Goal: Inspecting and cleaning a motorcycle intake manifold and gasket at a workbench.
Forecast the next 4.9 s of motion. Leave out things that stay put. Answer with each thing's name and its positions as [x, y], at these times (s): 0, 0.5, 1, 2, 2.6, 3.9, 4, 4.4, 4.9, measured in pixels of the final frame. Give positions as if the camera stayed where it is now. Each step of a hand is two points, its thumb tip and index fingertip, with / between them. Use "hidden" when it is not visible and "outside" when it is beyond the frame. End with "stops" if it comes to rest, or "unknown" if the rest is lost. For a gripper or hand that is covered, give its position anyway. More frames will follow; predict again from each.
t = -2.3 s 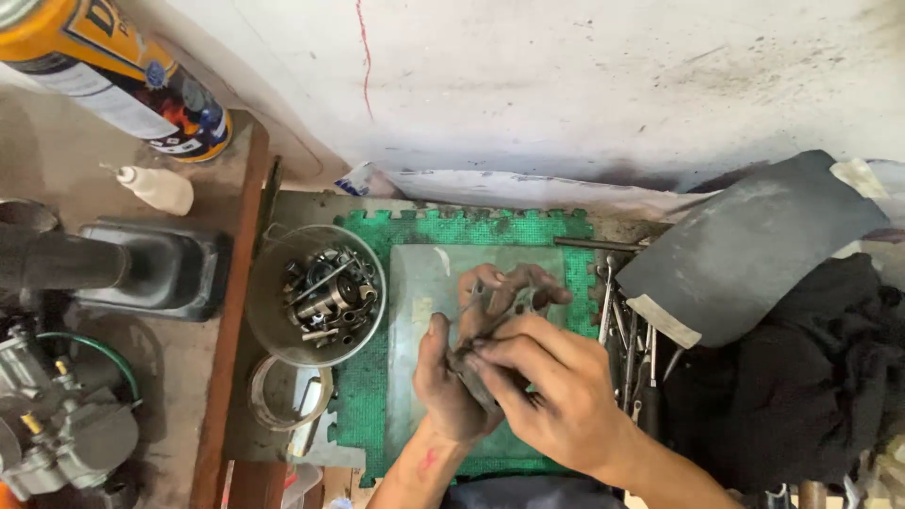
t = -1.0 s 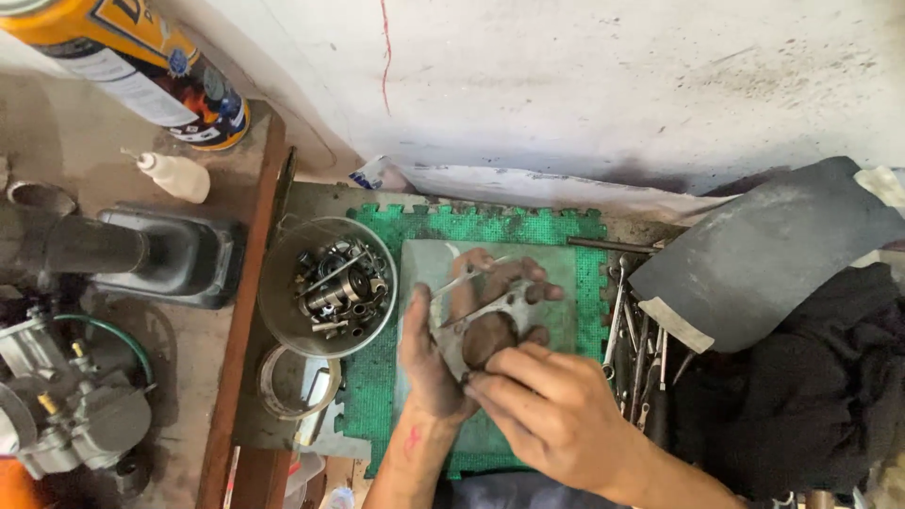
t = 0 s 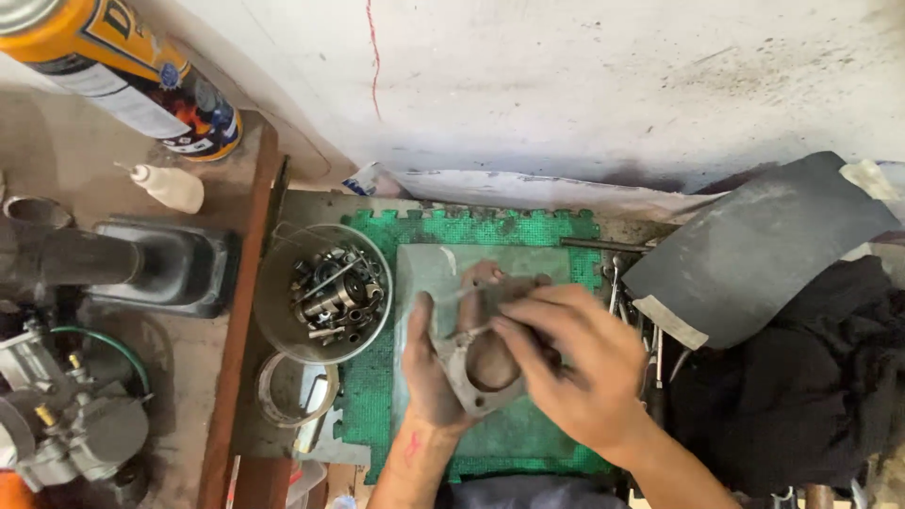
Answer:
flat metal gasket plate: [484, 353] [436, 331] [446, 329] [415, 312] [467, 320] [508, 355] [509, 328] [491, 326] [502, 346]
folded dark sandpaper strip: [512, 308] [539, 340] [574, 329] [520, 342] hidden hidden hidden hidden [496, 302]
left hand: [413, 290]/[493, 271] [342, 286]/[427, 249] [354, 276]/[444, 245] [315, 272]/[402, 230] [389, 264]/[477, 243] [430, 298]/[516, 293] [452, 320]/[499, 294] [482, 312]/[474, 319] [503, 351]/[495, 334]
right hand: [506, 335]/[513, 316] [548, 320]/[522, 308] [560, 332]/[549, 304] [547, 325]/[546, 305] [553, 324]/[546, 304] [555, 321]/[556, 312] [569, 304]/[571, 293] [564, 315]/[566, 303] [536, 355]/[538, 334]

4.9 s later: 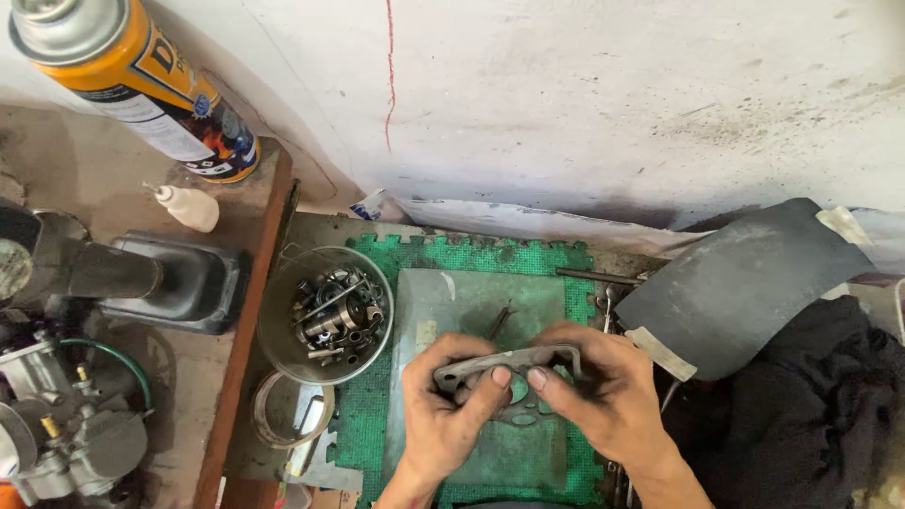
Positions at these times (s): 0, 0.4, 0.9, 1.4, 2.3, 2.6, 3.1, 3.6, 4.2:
left hand: [506, 371]/[498, 354] [508, 382]/[505, 361] [509, 378]/[507, 361] [510, 378]/[509, 362] [509, 371]/[509, 358] [508, 372]/[507, 358] [498, 355]/[498, 347] [507, 363]/[508, 343] [510, 363]/[512, 345]
right hand: [537, 377]/[540, 356] [536, 379]/[545, 347] [538, 361]/[540, 349] [531, 372]/[532, 353] [536, 363]/[534, 349] [531, 362]/[530, 348] [541, 348]/[537, 322] [537, 350]/[535, 337] [538, 353]/[538, 339]

